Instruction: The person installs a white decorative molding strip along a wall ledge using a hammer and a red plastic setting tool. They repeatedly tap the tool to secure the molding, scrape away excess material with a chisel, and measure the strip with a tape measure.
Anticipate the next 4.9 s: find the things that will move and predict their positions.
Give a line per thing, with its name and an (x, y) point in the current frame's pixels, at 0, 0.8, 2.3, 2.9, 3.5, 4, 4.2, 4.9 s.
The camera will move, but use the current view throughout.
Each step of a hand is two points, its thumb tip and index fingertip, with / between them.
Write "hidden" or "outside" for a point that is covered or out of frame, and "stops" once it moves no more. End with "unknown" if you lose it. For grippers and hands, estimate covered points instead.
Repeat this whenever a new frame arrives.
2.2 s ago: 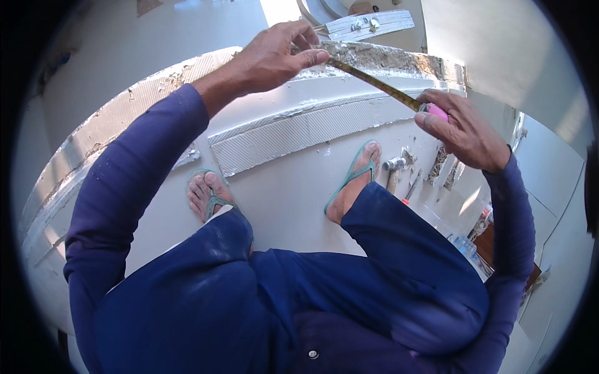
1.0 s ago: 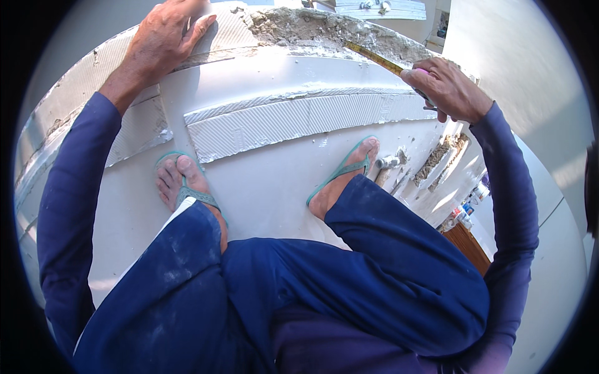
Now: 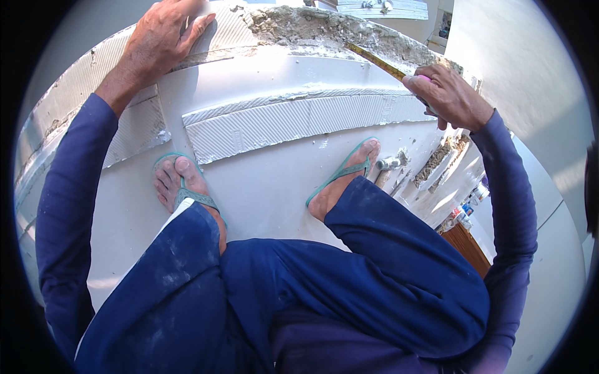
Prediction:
pink tape measure: (423, 81) (422, 82) (425, 86) (425, 86) (431, 114) (363, 182) (367, 185) (354, 190)
left hand: (200, 20)/(198, 0) (201, 20)/outside (205, 17)/(191, 15) (199, 19)/outside (212, 12)/(197, 10) (233, 2)/(208, 6) (228, 4)/(199, 17) (224, 1)/(202, 8)
right hand: (423, 97)/(410, 88) (412, 85)/(409, 86) (413, 88)/(416, 89) (414, 87)/(424, 96) (422, 115)/(424, 112) (358, 191)/(362, 159) (362, 200)/(359, 165) (345, 195)/(365, 189)

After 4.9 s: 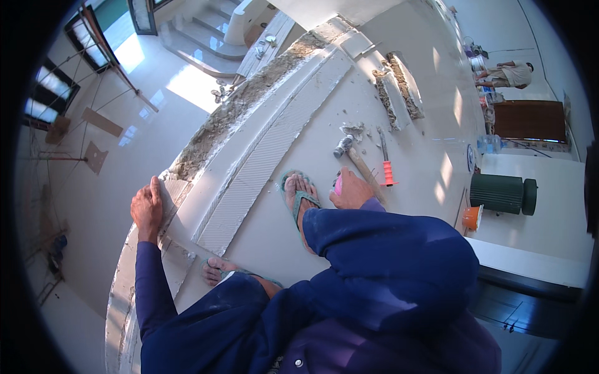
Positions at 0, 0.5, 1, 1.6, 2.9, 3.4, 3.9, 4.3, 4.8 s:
chisel with red handle and guard: (386, 163) (382, 154) (389, 146) hidden (212, 137) (210, 130) stops
wooden-handled ball-peen hammer: (359, 165) (359, 165) (359, 165) hidden (364, 120) (289, 103) (282, 115) (267, 125) (265, 124)
left hand: (157, 178)/(155, 187) (150, 180)/(150, 194) (127, 193)/(125, 197) (201, 155)/(196, 147) (220, 139)/(215, 139) (217, 134)/(214, 134) (215, 132)/(213, 133) stops
right hand: (333, 196)/(346, 177) (379, 170)/(391, 166) (387, 160)/(389, 158) (201, 145)/(206, 145) (368, 135)/(367, 135) (291, 100)/(288, 105) (282, 114)/(284, 122) (268, 124)/(270, 128) (261, 126)/(267, 130)

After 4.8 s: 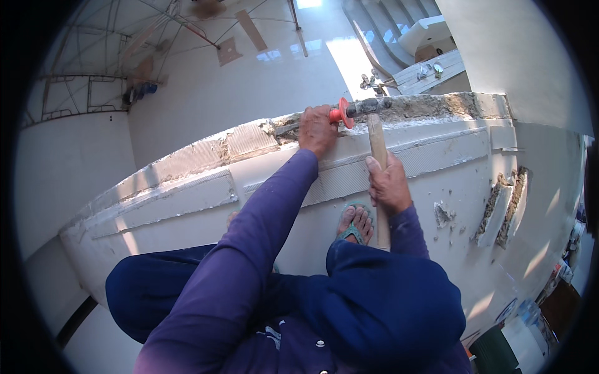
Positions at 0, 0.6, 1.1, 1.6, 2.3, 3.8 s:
wooden-handled ball-peen hammer: (378, 154) (413, 142) (411, 145) (406, 154) (452, 149) (405, 226)
right hand: (374, 154)/(376, 161) (415, 138)/(415, 149) (409, 143)/(411, 154) (406, 147)/(410, 157) (440, 131)/(437, 141) (412, 251)/(421, 244)

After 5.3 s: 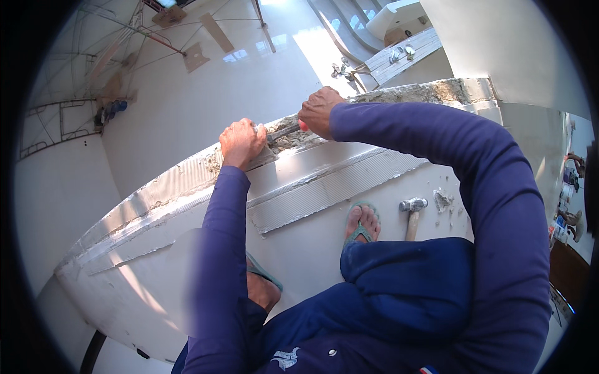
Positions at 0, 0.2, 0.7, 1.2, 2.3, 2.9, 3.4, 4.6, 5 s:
chisel with red handle and guard: (298, 126) (299, 121) (287, 131) (301, 120) (302, 120) (297, 124) (286, 124) (397, 214) (389, 246)
broken ribbed white tile piece: (257, 152) (257, 152) (257, 152) (257, 152) (257, 150) (254, 155) (249, 156) (255, 147) (296, 156)
left hand: (261, 126)/(248, 129) (259, 127)/(249, 129) (256, 126)/(249, 128) (260, 125)/(253, 128) (265, 123)/(257, 126) (264, 124)/(255, 125) (264, 128)/(244, 131) (262, 123)/(243, 126) (309, 121)/(283, 127)
right hand: (318, 123)/(323, 119) (319, 117)/(323, 113) (315, 129)/(317, 122) (322, 110)/(324, 108) (320, 112)/(318, 113) (316, 118)/(316, 118) (305, 116)/(305, 117) (403, 231)/(404, 222) (389, 259)/(394, 253)

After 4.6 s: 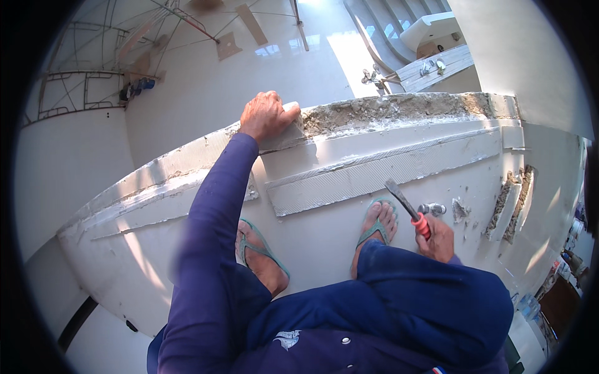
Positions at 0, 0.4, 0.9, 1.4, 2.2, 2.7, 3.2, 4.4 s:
chisel with red handle and guard: (415, 215) (403, 247) (403, 247) (403, 247) (403, 247) (404, 255) (398, 252) (243, 76)
wooden-handled ball-peen hammer: (431, 210) (431, 210) (431, 210) (431, 210) (431, 210) (431, 210) (424, 237) (426, 226)
broken ribbed white tile piece: (283, 131) (325, 141) (432, 204) (449, 224) (481, 203) (486, 207) stops
left hand: (293, 108)/(273, 110) (341, 109)/(314, 113) (449, 173)/(422, 175) (448, 186)/(439, 202) (414, 217)/(406, 216) (400, 228)/(397, 224) (384, 256)/(392, 246) (267, 76)/(263, 80)
right hand: (418, 233)/(420, 225) (398, 264)/(404, 259) (410, 244)/(418, 236) (450, 227)/(457, 217) (477, 207)/(493, 206) (464, 221)/(474, 220) (415, 259)/(420, 260) (417, 240)/(430, 234)

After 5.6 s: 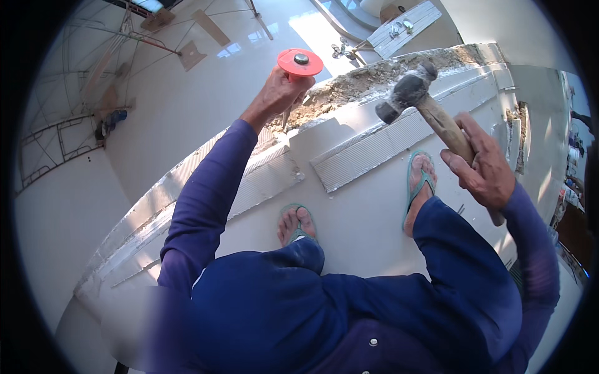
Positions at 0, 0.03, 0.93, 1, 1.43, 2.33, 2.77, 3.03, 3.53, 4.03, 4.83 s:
chisel with red handle and guard: (294, 86) (290, 87) (256, 102) (252, 101) (247, 107) (256, 119) (258, 118) (261, 119) (261, 119) (257, 128) (250, 144)
wooden-handled ball-peen hammer: (442, 126) (438, 123) (319, 51) (315, 46) (303, 33) (285, 91) (270, 54) (306, 98) (295, 90) (292, 106) (365, 174)
left hand: (310, 76)/(304, 80) (312, 77)/(306, 80) (273, 92)/(268, 83) (270, 93)/(265, 84) (266, 102)/(262, 97) (277, 112)/(267, 95) (282, 113)/(269, 96) (279, 114)/(265, 95) (281, 115)/(268, 96) (280, 118)/(265, 101) (274, 134)/(271, 132)
right hand: (446, 152)/(451, 130) (447, 152)/(451, 127) (324, 101)/(338, 75) (321, 98)/(337, 70) (305, 91)/(330, 53) (316, 122)/(300, 87) (319, 105)/(316, 75) (322, 122)/(337, 101) (326, 130)/(335, 113) (334, 139)/(341, 122) (376, 198)/(380, 187)

